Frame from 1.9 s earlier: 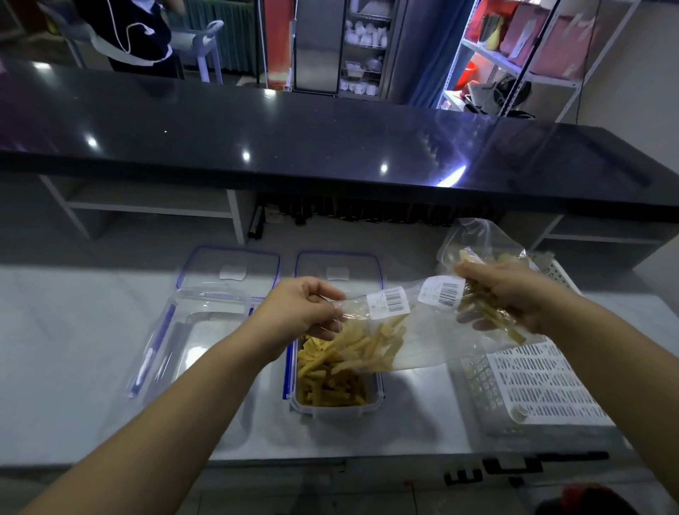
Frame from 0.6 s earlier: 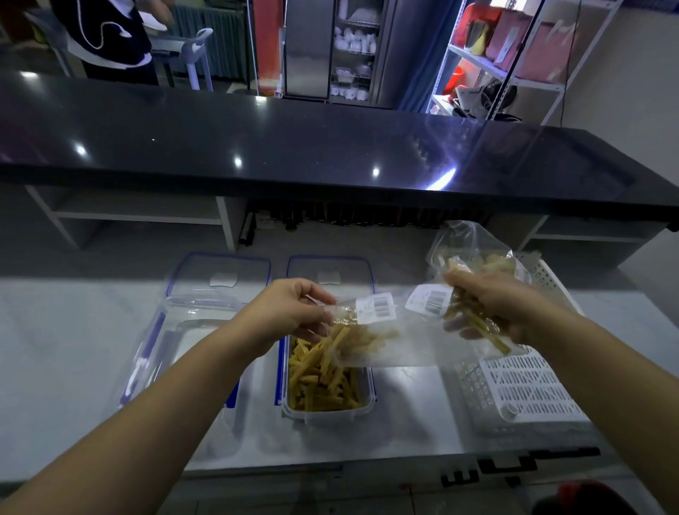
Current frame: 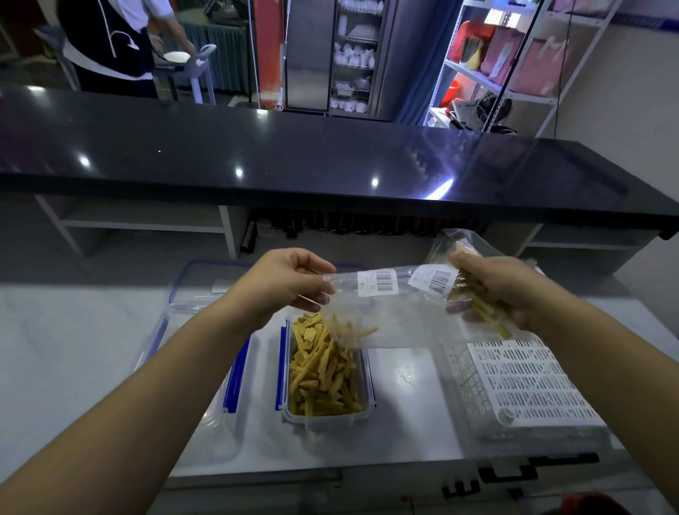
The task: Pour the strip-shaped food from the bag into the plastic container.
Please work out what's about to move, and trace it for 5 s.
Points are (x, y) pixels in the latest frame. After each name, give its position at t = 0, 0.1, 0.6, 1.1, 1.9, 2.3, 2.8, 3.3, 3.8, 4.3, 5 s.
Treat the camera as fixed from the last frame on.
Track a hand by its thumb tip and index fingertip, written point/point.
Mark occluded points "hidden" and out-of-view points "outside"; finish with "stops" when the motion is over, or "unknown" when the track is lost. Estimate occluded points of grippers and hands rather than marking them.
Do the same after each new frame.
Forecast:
clear plastic bag of yellow food strips, two barcode labels: (408, 306) (407, 299) (383, 297) (366, 309) (357, 315) (358, 311) (353, 301) (364, 313) (377, 309) (381, 325) (366, 326)
left hand: (329, 284)/(332, 273) (323, 279)/(327, 266) (305, 291)/(311, 280) (296, 318)/(295, 300) (291, 336)/(293, 330) (287, 344)/(292, 339) (281, 343)/(287, 339) (290, 335)/(292, 330) (315, 337)/(329, 312) (321, 354)/(335, 319) (316, 358)/(301, 302)
right hand: (445, 259)/(445, 282) (440, 252)/(440, 276) (412, 252)/(418, 274) (391, 258)/(399, 279) (406, 272)/(397, 288) (402, 248)/(405, 271) (374, 233)/(363, 251) (336, 388)/(344, 315) (349, 330)/(351, 317) (353, 351)/(353, 333) (346, 345)/(344, 328)

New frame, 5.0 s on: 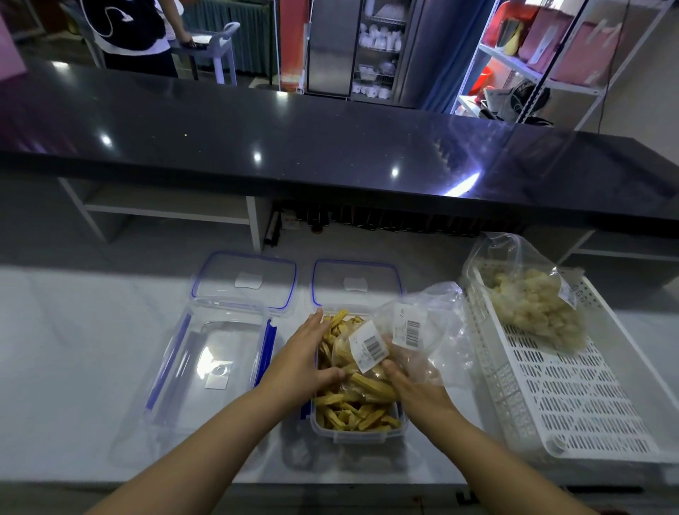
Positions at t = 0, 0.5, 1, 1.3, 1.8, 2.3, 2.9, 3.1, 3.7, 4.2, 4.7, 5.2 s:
clear plastic bag of yellow food strips, two barcode labels: (405, 338) (392, 296) (411, 306) (361, 320) (356, 339) (366, 312) (364, 341) (362, 358) (390, 333) (414, 332) (422, 342) (432, 349)
left hand: (349, 368)/(333, 306) (359, 390)/(325, 313) (429, 341)/(440, 285) (348, 314)/(354, 312) (321, 325)/(339, 316) (328, 318)/(334, 293) (333, 341)/(331, 303) (329, 340)/(334, 306) (364, 372)/(354, 320) (367, 365)/(378, 337) (365, 363)/(376, 331) (352, 356)/(364, 325)
right hand: (382, 357)/(380, 339) (384, 319)/(370, 322) (373, 348)/(377, 332) (353, 354)/(392, 304) (348, 353)/(352, 324) (369, 309)/(371, 290) (361, 344)/(365, 323) (352, 377)/(351, 346) (386, 334)/(382, 313) (412, 347)/(415, 308) (422, 365)/(418, 317) (438, 373)/(434, 323)

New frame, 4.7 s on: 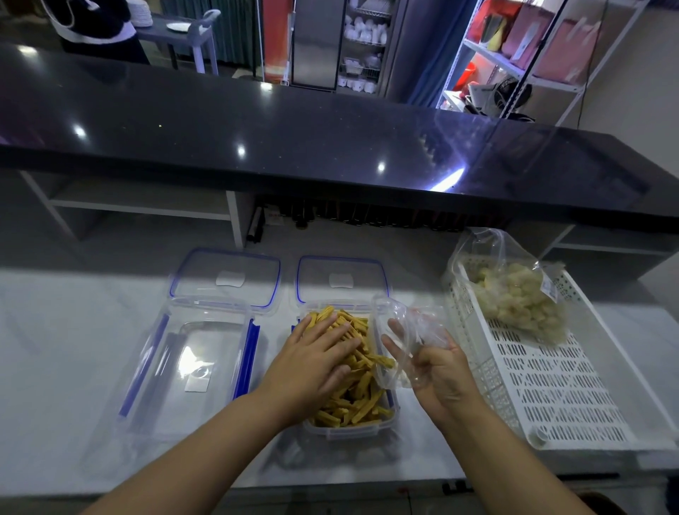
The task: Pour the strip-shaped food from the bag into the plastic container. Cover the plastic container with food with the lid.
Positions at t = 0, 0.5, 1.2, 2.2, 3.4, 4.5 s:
clear plastic bag of yellow food strips, two barcode labels: (408, 338) (418, 345) (443, 348) (587, 374) stops
clear lid with blue rim and label: (341, 280) (341, 280) (341, 280) (341, 280) (346, 262) (343, 360)
left hand: (350, 361)/(362, 328) (337, 356)/(349, 323) (347, 300)/(356, 275) (349, 284)/(356, 269) (279, 288)/(288, 274) (308, 368)/(304, 357)
right hand: (407, 362)/(404, 314) (423, 370)/(419, 320) (459, 331)/(450, 314) (523, 272)/(521, 255) (384, 277)/(388, 279) (385, 381)/(392, 358)

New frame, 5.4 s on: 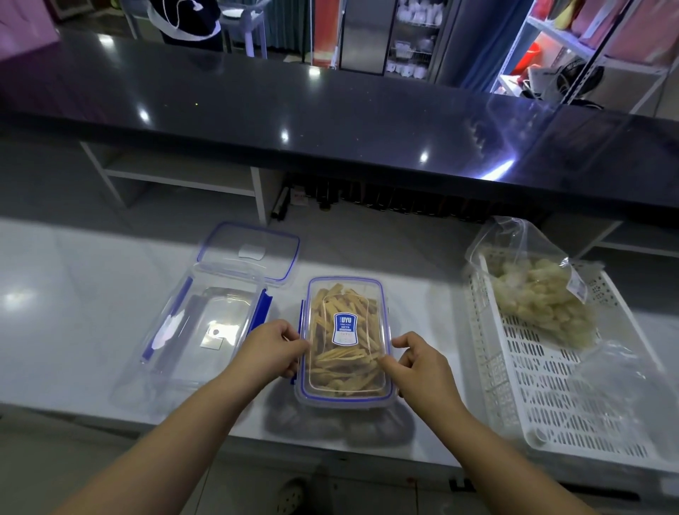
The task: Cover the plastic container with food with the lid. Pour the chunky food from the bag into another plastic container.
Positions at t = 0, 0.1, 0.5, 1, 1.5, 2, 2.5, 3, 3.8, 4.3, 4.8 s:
clear food container with blue clips: (345, 354) (345, 354) (345, 354) (345, 354) (345, 354) (345, 354) (345, 354) (346, 349) (368, 319) stops
clear lid with blue rim and label: (345, 338) (345, 336) (347, 336) (346, 333) (347, 335) (347, 335) (347, 335) (348, 333) (370, 305) (372, 299) (372, 299)
clear plastic bag of pale food chunks: (534, 287) (534, 287) (534, 287) (534, 287) (534, 287) (534, 287) (534, 287) (534, 287) (534, 287) (534, 287) (551, 283)
left hand: (307, 342)/(301, 344) (307, 340)/(301, 344) (315, 317)/(304, 317) (313, 315)/(306, 318) (316, 315)/(304, 327) (313, 312)/(309, 316) (308, 311)/(307, 325) (322, 331)/(313, 315) (350, 291)/(330, 259) (502, 263)/(490, 240) (552, 216)/(547, 219)
right hand: (376, 352)/(390, 346) (376, 349)/(389, 344) (376, 321)/(388, 302) (377, 316)/(384, 300) (379, 320)/(380, 339) (379, 321)/(390, 326) (377, 320)/(387, 327) (375, 338)/(384, 325) (398, 306)/(406, 298) (542, 293)/(533, 285) (589, 291)/(601, 266)

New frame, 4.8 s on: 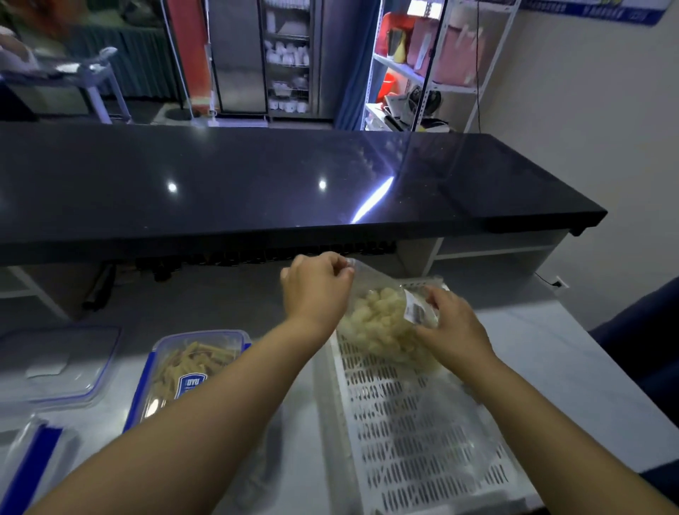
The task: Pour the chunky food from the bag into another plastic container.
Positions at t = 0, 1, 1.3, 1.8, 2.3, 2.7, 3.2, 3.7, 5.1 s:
clear plastic bag of pale food chunks: (384, 316) (193, 311) (29, 372) outside outside (49, 460) (2, 482) (68, 454) (21, 443)
left hand: (349, 258)/(350, 259) (125, 206)/(123, 198) outside outside outside outside outside outside outside
right hand: (413, 319)/(421, 290) (187, 392)/(244, 288) outside/(81, 329) outside outside outside outside outside outside

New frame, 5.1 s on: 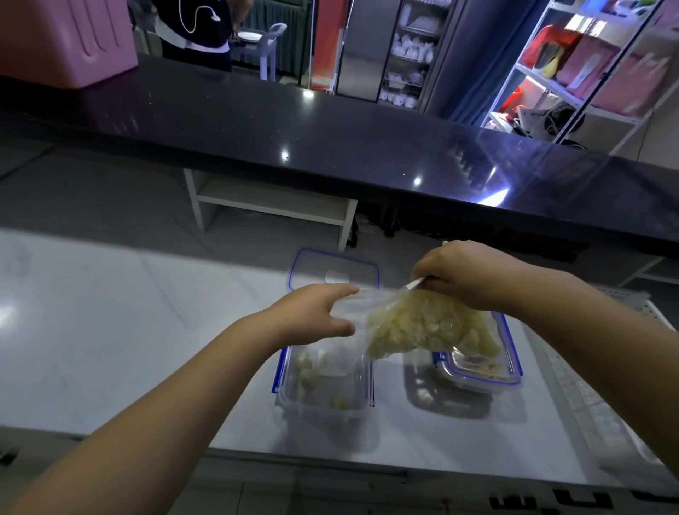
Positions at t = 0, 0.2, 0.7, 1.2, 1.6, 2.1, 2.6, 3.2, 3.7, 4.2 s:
clear plastic bag of pale food chunks: (419, 322) (422, 322) (430, 324) (428, 327) (416, 317) (405, 316) (397, 307) (394, 301) (399, 302) (400, 294)
left hand: (354, 325)/(358, 284) (404, 319)/(393, 276) (395, 284)/(401, 308) (400, 296)/(396, 321) (394, 300)/(405, 305) (344, 359)/(344, 304) (314, 302)/(321, 302) (308, 287)/(317, 287) (308, 296)/(320, 294) (307, 303)/(320, 301)
right hand: (417, 280)/(408, 281) (414, 284)/(409, 288) (452, 281)/(447, 270) (447, 284)/(436, 300) (443, 276)/(436, 292) (433, 275)/(430, 285) (439, 264)/(436, 279) (443, 254)/(436, 276) (447, 246)/(445, 274) (444, 236)/(440, 262)

